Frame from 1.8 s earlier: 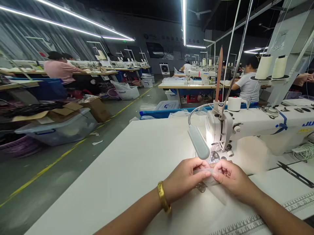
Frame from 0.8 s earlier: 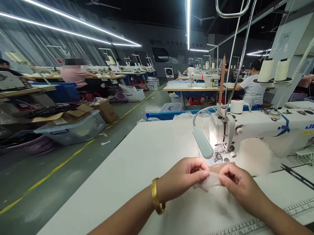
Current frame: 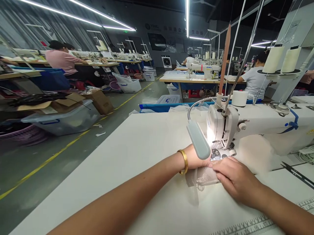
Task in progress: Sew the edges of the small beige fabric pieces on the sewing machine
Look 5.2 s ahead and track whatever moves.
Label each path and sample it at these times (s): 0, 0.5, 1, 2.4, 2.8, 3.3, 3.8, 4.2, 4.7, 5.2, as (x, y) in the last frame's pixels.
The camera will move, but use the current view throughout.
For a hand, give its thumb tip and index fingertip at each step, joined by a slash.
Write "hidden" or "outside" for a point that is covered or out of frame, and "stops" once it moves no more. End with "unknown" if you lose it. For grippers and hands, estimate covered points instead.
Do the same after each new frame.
sheer beige fabric piece: (205, 175) (209, 173) (209, 170) (212, 166) (212, 165) (212, 165) stops
left hand: (212, 166)/(204, 164) (207, 164)/(208, 166) (211, 166)/(209, 163) (210, 168)/(209, 170) (208, 165)/(207, 173) (208, 167)/(208, 174) (209, 166)/(210, 168) (210, 167)/(211, 168) (210, 169)/(210, 172) (209, 164)/(210, 167)
right hand: (222, 173)/(215, 177) (225, 175)/(216, 181) (222, 171)/(212, 171) (223, 167)/(215, 168) (222, 169)/(216, 174) (223, 170)/(216, 174) (223, 174)/(211, 173) (223, 175)/(209, 174) (223, 175)/(210, 174) (221, 173)/(209, 171)

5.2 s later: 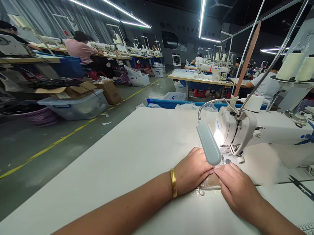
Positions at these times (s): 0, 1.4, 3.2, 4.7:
sheer beige fabric piece: hidden hidden (260, 158) (215, 180)
left hand: (213, 168)/(214, 171) (212, 162)/(213, 171) (207, 173)/(207, 177) (194, 179)/(191, 174)
right hand: (225, 178)/(213, 175) (225, 172)/(217, 166) (263, 171)/(262, 173) (239, 190)/(230, 188)

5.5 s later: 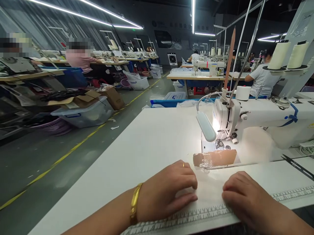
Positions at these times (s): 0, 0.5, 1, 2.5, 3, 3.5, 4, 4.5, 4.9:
sheer beige fabric piece: (210, 186) (207, 185) (207, 183) (214, 167) (213, 162) (214, 162) (214, 161) (215, 162) (217, 162)
left hand: (197, 188)/(195, 193) (196, 174)/(200, 164) (196, 166)/(197, 174) (218, 163)/(210, 167) (216, 158)/(210, 162) (215, 156)/(209, 161) (214, 153)/(207, 163) (214, 154)/(206, 163) (217, 157)/(211, 162)
right hand: (234, 196)/(225, 202) (226, 189)/(217, 186) (226, 191)/(218, 188) (214, 170)/(222, 173) (214, 163)/(214, 161) (217, 158)/(219, 160) (217, 157)/(219, 159) stops

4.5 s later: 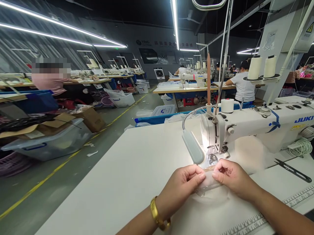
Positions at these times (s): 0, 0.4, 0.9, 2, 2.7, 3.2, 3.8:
sheer beige fabric piece: (210, 183) (211, 182) (211, 182) (212, 184) (202, 185) (205, 180) (209, 176)
left hand: (207, 174)/(200, 186) (211, 177)/(205, 183) (209, 176)/(200, 188) (209, 177)/(204, 183) (209, 176)/(201, 174) (205, 166)/(202, 165) (210, 175)/(207, 170)
right hand: (212, 175)/(216, 177) (213, 174)/(217, 178) (213, 176)/(215, 176) (216, 175)/(220, 179) (218, 188)/(222, 194) (222, 182)/(216, 188) (223, 177)/(214, 181)

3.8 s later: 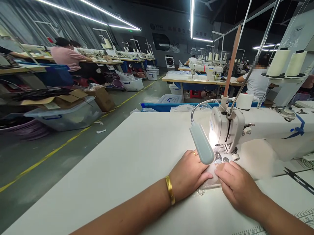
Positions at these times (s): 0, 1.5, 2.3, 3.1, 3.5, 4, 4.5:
sheer beige fabric piece: (211, 174) (213, 169) (213, 168) (214, 163) (214, 162) hidden hidden
sheer beige fabric piece: hidden hidden hidden hidden hidden (235, 179) (226, 180)
right hand: (226, 178)/(216, 181) (222, 174)/(213, 171) (223, 175)/(212, 176) (225, 166)/(218, 160) (225, 171)/(219, 168) (236, 214)/(229, 198) (243, 230)/(231, 213)

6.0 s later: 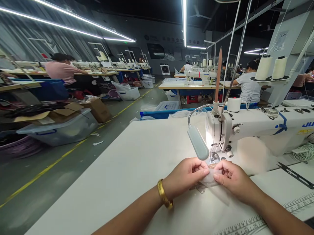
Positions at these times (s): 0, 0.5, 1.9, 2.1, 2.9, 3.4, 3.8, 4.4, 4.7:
sheer beige fabric piece: (210, 178) (212, 177) (206, 175) (208, 174) (209, 173) (209, 172) (211, 169) (212, 167) (212, 165)
left hand: (212, 172)/(207, 177) (212, 172)/(205, 176) (203, 160)/(201, 160) (204, 157)/(203, 165) (213, 168)/(209, 164) (212, 168)/(210, 164) unknown
right hand: (214, 175)/(216, 178) (216, 173)/(218, 177) (221, 177)/(215, 182) (221, 176)/(215, 182) (219, 175)/(213, 176) (219, 174)/(213, 177) (217, 173)/(211, 171) (219, 173)/(210, 173) (220, 170)/(213, 169)

